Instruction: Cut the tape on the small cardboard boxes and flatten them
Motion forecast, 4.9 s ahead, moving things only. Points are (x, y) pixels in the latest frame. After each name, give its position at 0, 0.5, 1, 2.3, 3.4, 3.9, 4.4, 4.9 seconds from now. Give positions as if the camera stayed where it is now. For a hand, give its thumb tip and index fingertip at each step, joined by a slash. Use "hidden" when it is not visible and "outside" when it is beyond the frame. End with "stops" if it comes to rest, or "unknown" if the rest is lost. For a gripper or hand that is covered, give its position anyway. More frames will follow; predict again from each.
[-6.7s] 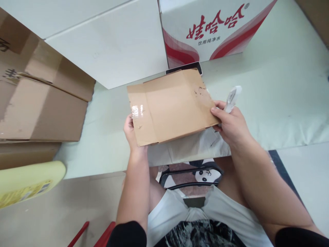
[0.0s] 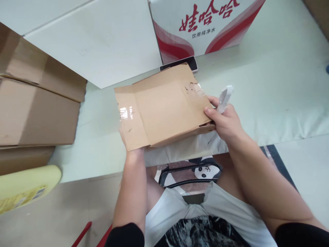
small brown cardboard box: (163, 107) (166, 124) (163, 115) (159, 97) stops
white utility knife: (224, 100) (238, 95) (228, 97) (206, 104) (199, 108) (203, 105) stops
right hand: (203, 108)/(198, 103) (208, 107)/(200, 107) (214, 101)/(215, 101) (201, 110)/(201, 113) (196, 115)/(196, 117) (199, 111)/(198, 114) stops

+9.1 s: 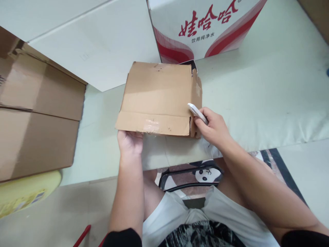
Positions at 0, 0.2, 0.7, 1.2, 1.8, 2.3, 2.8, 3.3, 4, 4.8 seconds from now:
white utility knife: (198, 114) (198, 113) (200, 112) (201, 116) (202, 114) (198, 115) (217, 108) (216, 103) (213, 104) (206, 107)
left hand: (121, 116)/(129, 116) (118, 117)/(131, 117) (122, 119)/(130, 119) (125, 117)/(131, 119) stops
right hand: (196, 120)/(196, 122) (196, 120)/(197, 121) (197, 119)/(198, 121) (195, 122)/(203, 126) (192, 130)/(201, 122) (194, 122)/(199, 120) (206, 108)/(210, 119) (205, 110)/(206, 114) (203, 113)/(205, 114) (200, 114)/(203, 116)

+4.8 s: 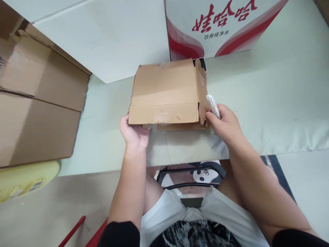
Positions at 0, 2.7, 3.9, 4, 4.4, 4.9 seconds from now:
small brown cardboard box: (168, 92) (181, 91) (183, 91) (181, 91) (170, 81) (174, 86)
white utility knife: (214, 107) (232, 101) (228, 103) stops
left hand: (131, 114)/(135, 111) (148, 120)/(146, 117) (159, 122)/(157, 112) (156, 120)/(155, 112) (137, 113)/(135, 107) (146, 115)/(141, 109)
right hand: (207, 114)/(209, 116) (216, 110)/(221, 107) (232, 99)/(217, 105) (228, 101)/(217, 104) (219, 107)/(217, 105) (216, 106)/(217, 108)

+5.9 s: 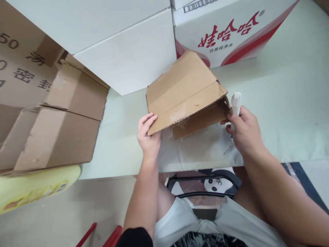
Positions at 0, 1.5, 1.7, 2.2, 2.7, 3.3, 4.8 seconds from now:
small brown cardboard box: (185, 93) (190, 91) (193, 88) (192, 89) (193, 89) (194, 88) (196, 85)
white utility knife: (235, 108) (234, 114) (230, 116) (231, 116) (231, 116) (231, 115) (234, 115)
left hand: (161, 124)/(157, 117) (166, 127)/(162, 119) (168, 129)/(164, 120) (168, 129)/(163, 120) (168, 128)/(163, 119) (168, 127)/(164, 118) (179, 127)/(165, 111)
right hand: (225, 115)/(228, 115) (223, 117)/(226, 117) (220, 118)/(224, 118) (220, 118)/(223, 118) (221, 119)/(223, 119) (220, 119)/(224, 119) (219, 121)/(223, 122)

